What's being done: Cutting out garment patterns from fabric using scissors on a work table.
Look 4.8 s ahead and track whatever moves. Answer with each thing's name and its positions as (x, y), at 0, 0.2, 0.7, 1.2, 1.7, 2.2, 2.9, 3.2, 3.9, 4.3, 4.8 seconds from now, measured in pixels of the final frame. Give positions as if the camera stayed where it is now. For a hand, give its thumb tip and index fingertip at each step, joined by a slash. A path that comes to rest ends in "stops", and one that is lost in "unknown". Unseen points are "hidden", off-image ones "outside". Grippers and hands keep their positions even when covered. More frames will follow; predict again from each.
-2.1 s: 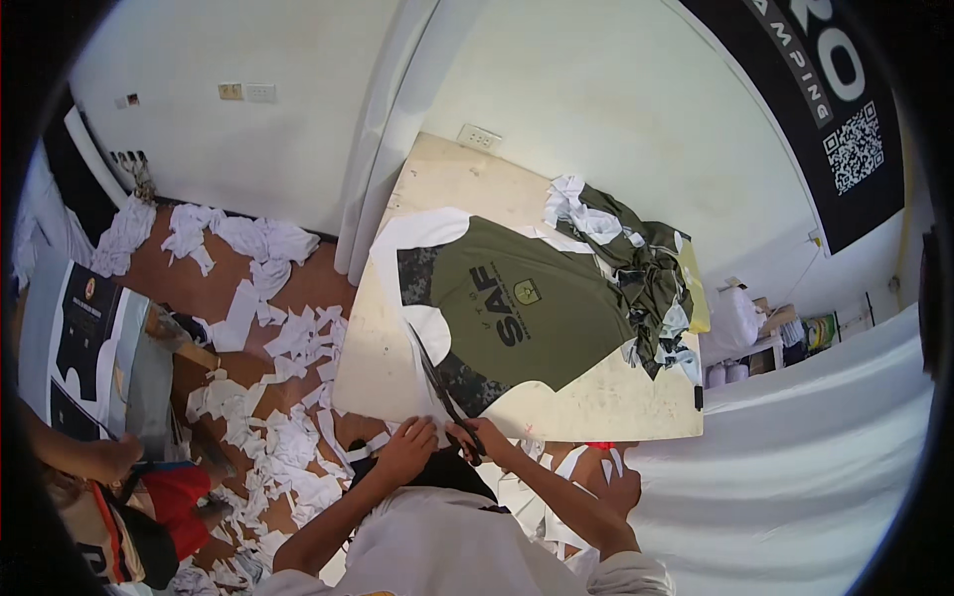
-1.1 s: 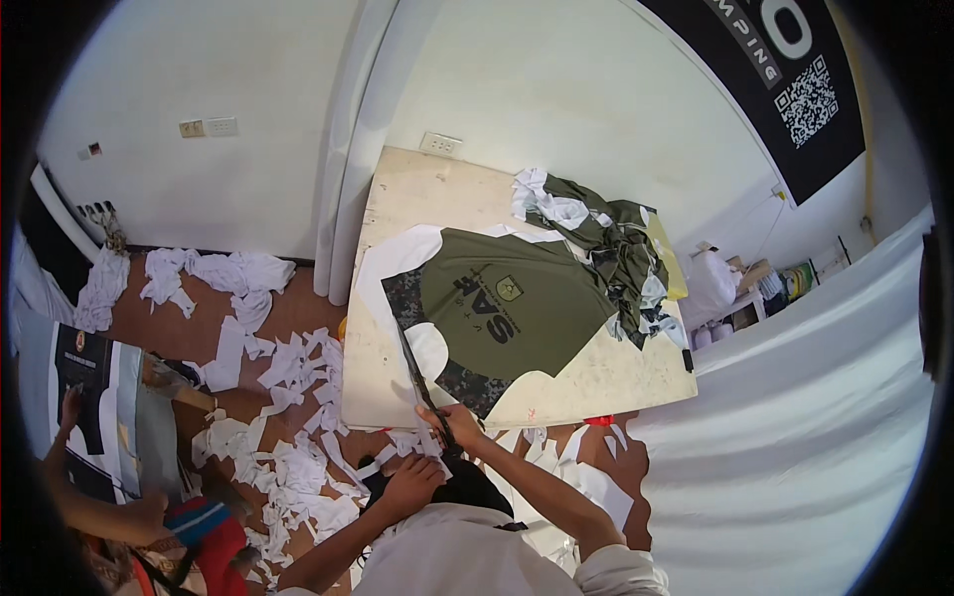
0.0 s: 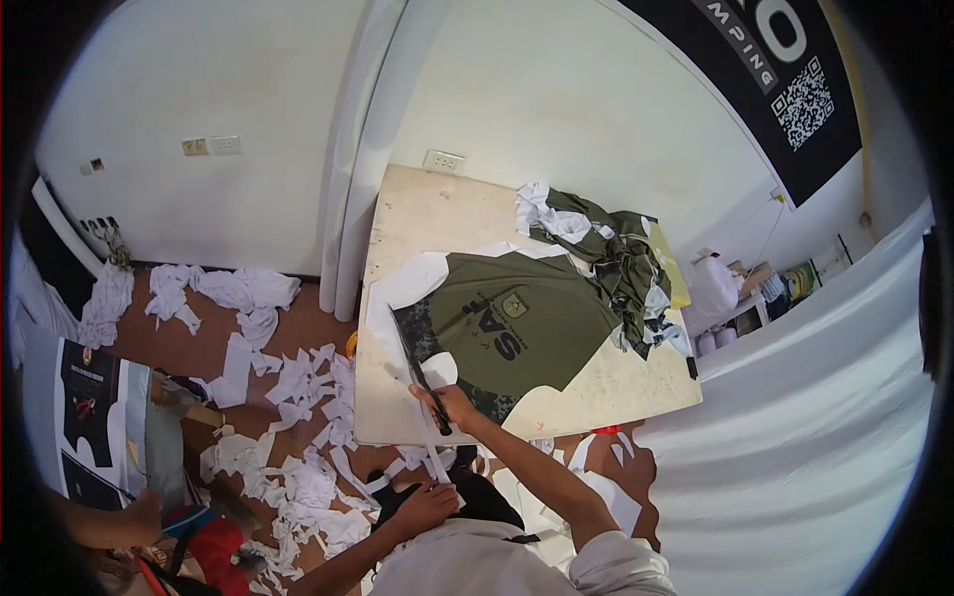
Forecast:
large black-handled scissors: (425, 386) (419, 377) (415, 354) (468, 411) (517, 437) (441, 496) (405, 471) (409, 468) (427, 479) (435, 469) (459, 459)
olive green SAF shirt fabric panel: (505, 325) (506, 323) (500, 322) (512, 326) (524, 338) (511, 332) (500, 333) (499, 332) (500, 325) stops
left hand: (455, 512)/(452, 503) (455, 513)/(452, 505) (437, 518)/(433, 514) (379, 405)/(380, 387) (367, 375)/(374, 356) (412, 373)/(428, 351) (418, 405)/(438, 392) (418, 406)/(438, 394) (419, 407)/(437, 396) (421, 413)/(434, 410) (420, 414)/(431, 411)
right hand: (411, 387)/(431, 409) (407, 379)/(428, 403) (399, 353)/(419, 378) (479, 446)/(496, 420) (512, 477)/(537, 454) (417, 528)/(425, 536) (377, 483)/(379, 500) (381, 474)/(380, 495) (403, 492)/(407, 516) (418, 482)/(415, 504) (444, 474)/(454, 496)

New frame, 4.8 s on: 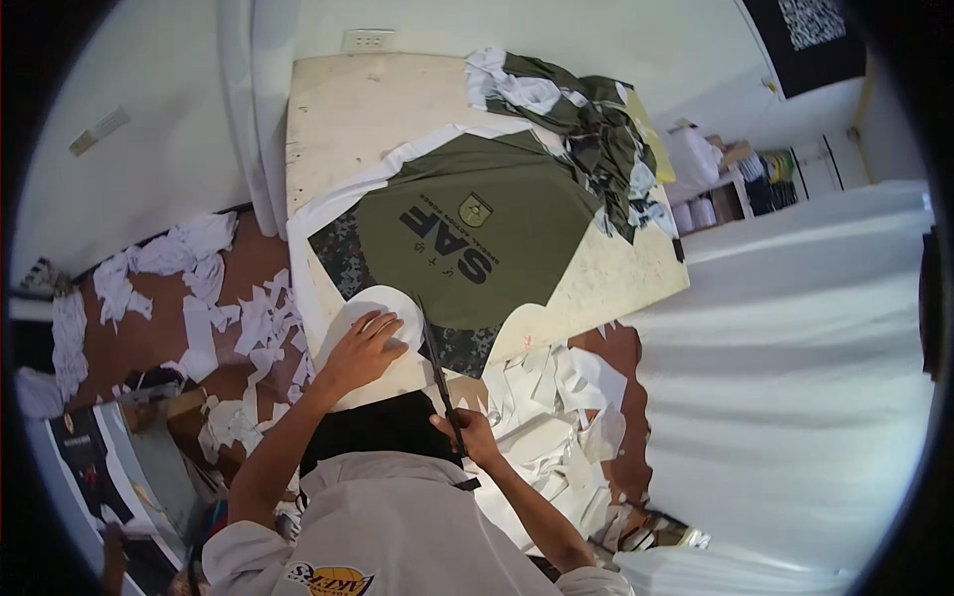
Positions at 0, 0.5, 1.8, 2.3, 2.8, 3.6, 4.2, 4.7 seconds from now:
large black-handled scissors: (446, 393) (473, 377) (463, 346) (478, 333) (487, 304) (460, 264) (424, 241) (475, 255)
olive green SAF shirt fabric panel: (465, 226) (467, 234) (466, 233) (463, 232) (460, 233) (454, 240) (461, 251) (457, 238)
left hand: (391, 354)/(403, 348) (385, 366)/(399, 352) (403, 360)/(407, 339) (403, 362)/(404, 345) (404, 363)/(404, 349) (406, 354)/(402, 336) (414, 353)/(406, 340) (385, 373)/(376, 354)
right hand: (433, 417)/(448, 434) (473, 407)/(496, 410) (461, 367)/(477, 373) (481, 356)/(498, 353) (501, 328)/(513, 318) (487, 278)/(498, 262) (459, 242)/(460, 217) (511, 275)/(515, 253)

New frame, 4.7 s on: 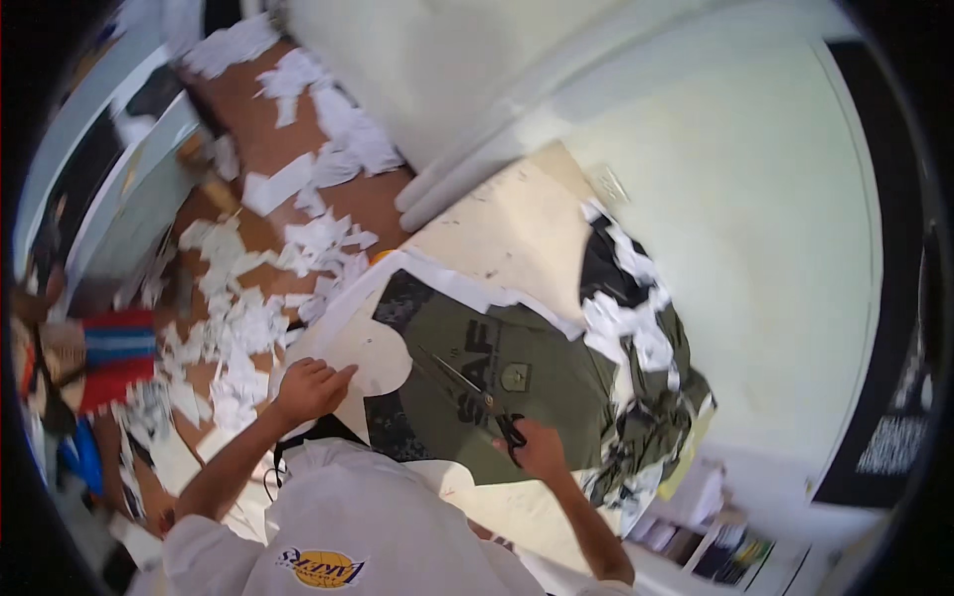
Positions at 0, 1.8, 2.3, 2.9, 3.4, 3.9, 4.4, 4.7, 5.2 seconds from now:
large black-handled scissors: (490, 405) (324, 420) (341, 422) (362, 432) (385, 441) (423, 455) (455, 447) (464, 434) (478, 468)
olive green SAF shirt fabric panel: (495, 381) (519, 431) (522, 428) (523, 428) (523, 428) (524, 426) (522, 423) (526, 422) (498, 428)
left hand: (343, 388)/(355, 372) (365, 381)/(399, 386) (364, 381)/(395, 384) (363, 377)/(389, 381) (365, 372)/(384, 377) (358, 373)/(382, 376) (360, 372)/(380, 369) (361, 372)/(378, 370) (292, 379)/(322, 381)
right hand: (493, 445)/(514, 437) (314, 406)/(294, 414) (330, 410)/(307, 419) (348, 421)/(328, 433) (368, 437)/(350, 454) (403, 459)/(402, 479) (442, 460)/(446, 475) (452, 450)/(455, 466) (459, 490)/(469, 496)

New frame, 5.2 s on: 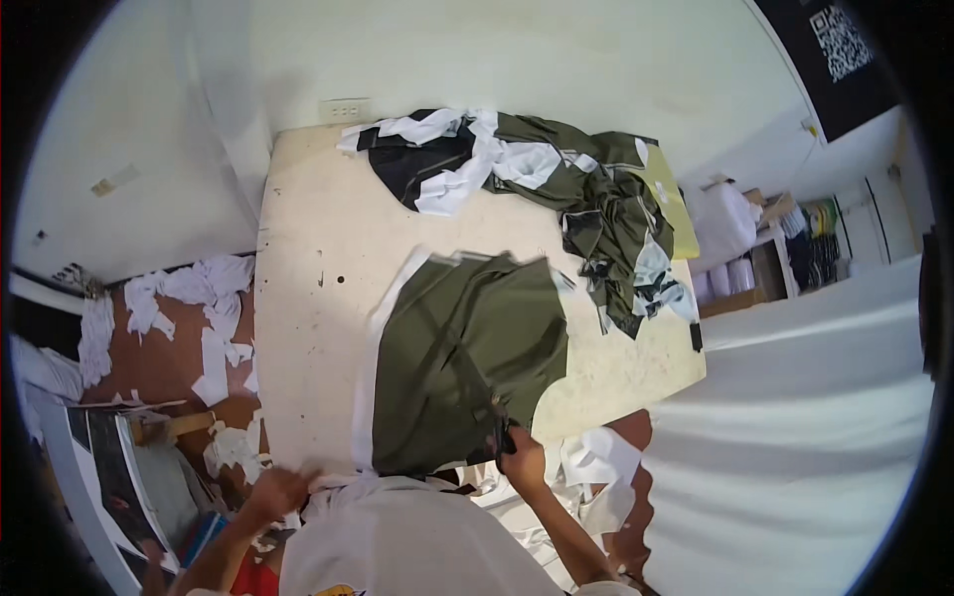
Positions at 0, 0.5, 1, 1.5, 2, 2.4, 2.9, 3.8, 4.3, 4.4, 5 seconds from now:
large black-handled scissors: (487, 408) (493, 312) (473, 398) (417, 477) (408, 446) (405, 451) (393, 430) (364, 391) (348, 373) (345, 371) (333, 350)
olive green SAF shirt fabric panel: (465, 365) (432, 358) (423, 306) (425, 320) (429, 320) (428, 321) (428, 318) (427, 318) (422, 317) (420, 316) (414, 312)
left hand: (305, 485)/(319, 467) (338, 354)/(341, 288) (365, 429)/(367, 394) (361, 461)/(362, 438) (364, 460)/(364, 437) (363, 461)/(363, 440) (363, 462)/(362, 449) (361, 465)/(357, 461) (357, 476)/(357, 471) (356, 476)/(356, 471) (350, 481)/(348, 478)
right hand: (490, 439)/(505, 435) (497, 348)/(514, 339) (462, 430)/(474, 425) (414, 503)/(428, 511) (396, 461)/(414, 471) (392, 466)/(417, 479) (376, 439)/(404, 455) (345, 395)/(374, 414) (329, 379)/(358, 401) (326, 376)/(355, 399) (313, 347)/(339, 374)

